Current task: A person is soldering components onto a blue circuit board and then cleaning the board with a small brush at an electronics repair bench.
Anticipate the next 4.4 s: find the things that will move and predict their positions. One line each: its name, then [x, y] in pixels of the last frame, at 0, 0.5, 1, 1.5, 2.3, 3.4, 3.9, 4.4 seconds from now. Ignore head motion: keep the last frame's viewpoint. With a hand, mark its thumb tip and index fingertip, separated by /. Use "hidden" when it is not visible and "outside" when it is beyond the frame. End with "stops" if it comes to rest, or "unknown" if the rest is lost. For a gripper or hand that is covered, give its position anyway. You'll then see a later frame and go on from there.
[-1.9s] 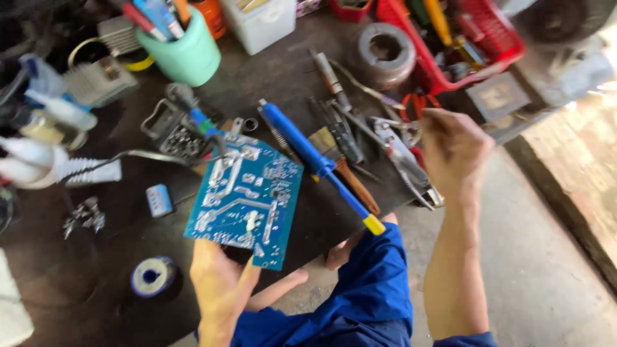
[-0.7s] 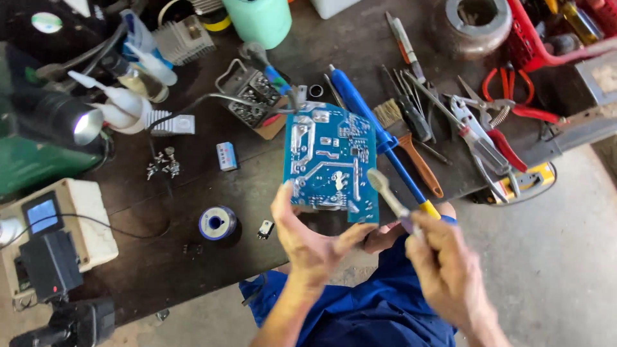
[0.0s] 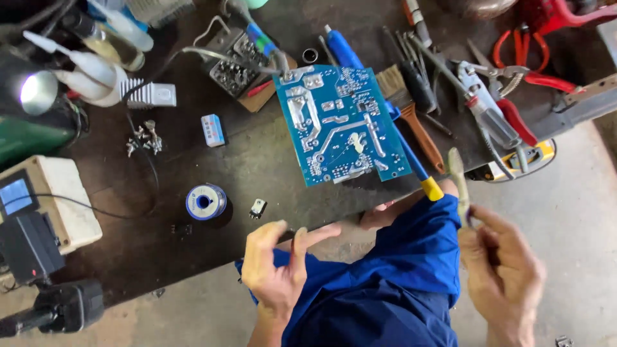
blue circuit board: [339, 123] [339, 123] [323, 126] [313, 143] [322, 142] [318, 155] stops
white and purple toothbrush: [462, 191] [429, 158] [383, 142] [377, 188] [373, 208] [373, 205] [373, 196] [408, 226]
left hand: [297, 230]/[284, 228] [294, 238]/[295, 240] [309, 240]/[252, 227] [176, 251]/[164, 249] [332, 200]/[290, 118] [340, 199]/[296, 165] [338, 198]/[298, 163] [340, 203]/[300, 169]
right hand: [465, 233]/[470, 208] [397, 196]/[418, 165] [351, 181]/[378, 161] [374, 217]/[395, 189] [397, 250]/[400, 225] [405, 244]/[395, 224] [405, 237]/[393, 211] [439, 264]/[433, 239]

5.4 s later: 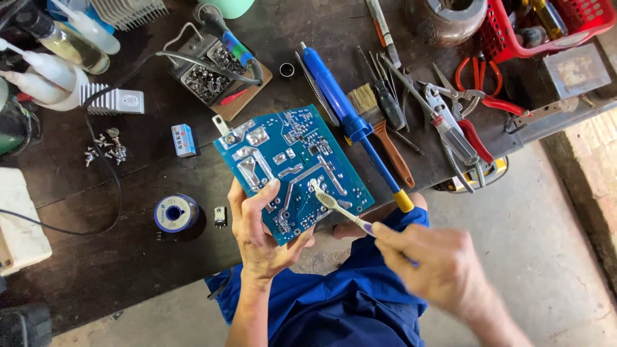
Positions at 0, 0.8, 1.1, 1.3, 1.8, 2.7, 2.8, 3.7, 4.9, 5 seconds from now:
blue circuit board: [293, 172] [303, 170] [302, 168] [301, 170] [303, 168] [293, 162] [294, 161] [265, 167] stops
white and purple toothbrush: [349, 215] [362, 200] [341, 200] [323, 208] [322, 209] [329, 226] [334, 232] [429, 124] [417, 134] [416, 109]
wooden-handled paintbrush: [380, 131] [380, 131] [380, 131] [380, 131] [380, 131] [380, 131] [380, 131] [380, 131] [371, 123] [380, 118]
left hand: [313, 229]/[272, 187] [296, 228]/[280, 176] [287, 219]/[234, 148] [286, 227]/[237, 148] [306, 229]/[238, 152] [311, 220]/[246, 180] [314, 218]/[247, 178] [289, 217]/[229, 190] [292, 227]/[234, 192] [294, 229]/[233, 194]
right hand: [379, 245]/[374, 227] [421, 181]/[384, 188] [388, 186]/[362, 189] [363, 204]/[337, 200] [362, 207]/[335, 200] [342, 259]/[337, 244] [342, 272]/[345, 254] [440, 148]/[440, 138] [373, 135]/[379, 128] [384, 129]/[385, 121]

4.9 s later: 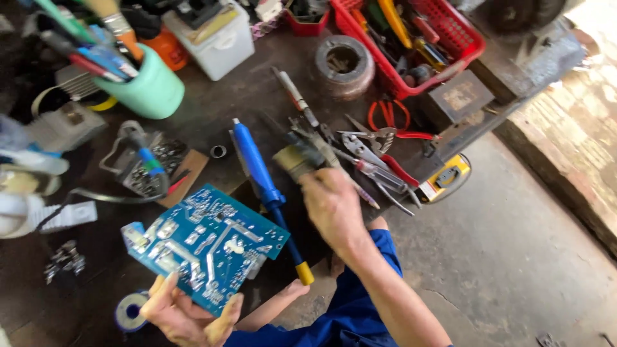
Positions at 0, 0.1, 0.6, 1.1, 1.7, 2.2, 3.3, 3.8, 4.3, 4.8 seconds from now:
blue circuit board: [207, 246] [211, 246] [209, 246] [210, 244] [208, 247] [208, 247] [210, 253] [212, 252] [208, 251] [200, 256]
white and purple toothbrush: [347, 175] [340, 154] [330, 142] [341, 160] stops
blue desoldering pump: [272, 199] [272, 199] [272, 199] [299, 176] [304, 186] stops
wooden-handled paintbrush: [304, 175] [311, 170] [317, 172] stops
small thin metal blade: hidden hidden [307, 225] hidden hidden [307, 230] [315, 248] [275, 282] [209, 298] [201, 306]
left hand: [239, 297]/[176, 280] [241, 298]/[175, 281] [268, 300]/[169, 279] [243, 294]/[173, 276] [240, 299]/[172, 284] [242, 300]/[174, 284] [241, 308]/[180, 291] [232, 310]/[176, 286] [230, 312]/[172, 284] [225, 313]/[167, 287]
right hand: [306, 186]/[310, 179] [314, 180]/[313, 172] [304, 135]/[302, 129] [286, 171]/[271, 157] [339, 178]/[344, 200] [315, 248]/[310, 230] [334, 254]/[335, 263] [300, 282]/[288, 276] [226, 298]/[210, 285] [247, 295]/[218, 290]

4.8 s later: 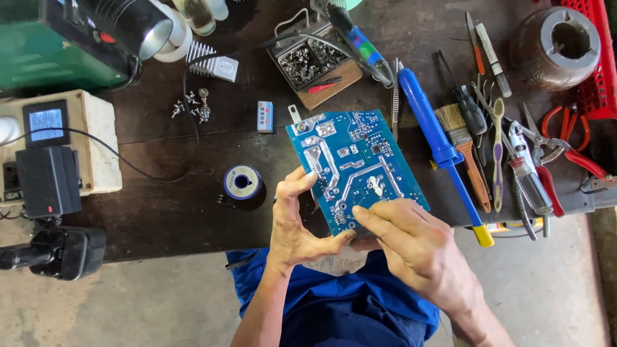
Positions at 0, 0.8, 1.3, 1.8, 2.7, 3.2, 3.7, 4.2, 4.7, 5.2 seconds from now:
small thin metal blade: [355, 218] [346, 218] [340, 215] [340, 213] [342, 215] [346, 219] stops
left hand: [351, 235]/[313, 182] [345, 225]/[312, 182] [335, 206]/[312, 181] [336, 206]/[312, 180] [336, 204]/[313, 179] [336, 204]/[312, 181] [338, 206]/[314, 179] stops
right hand: [382, 230]/[359, 211] [351, 222]/[346, 211] [344, 219]/[342, 212] [345, 216]/[344, 211] [349, 217]/[347, 211] [355, 220]/[354, 213] [354, 217]/[357, 209] [354, 219]/[356, 212] [352, 223]/[355, 213] [356, 220]/[355, 214]

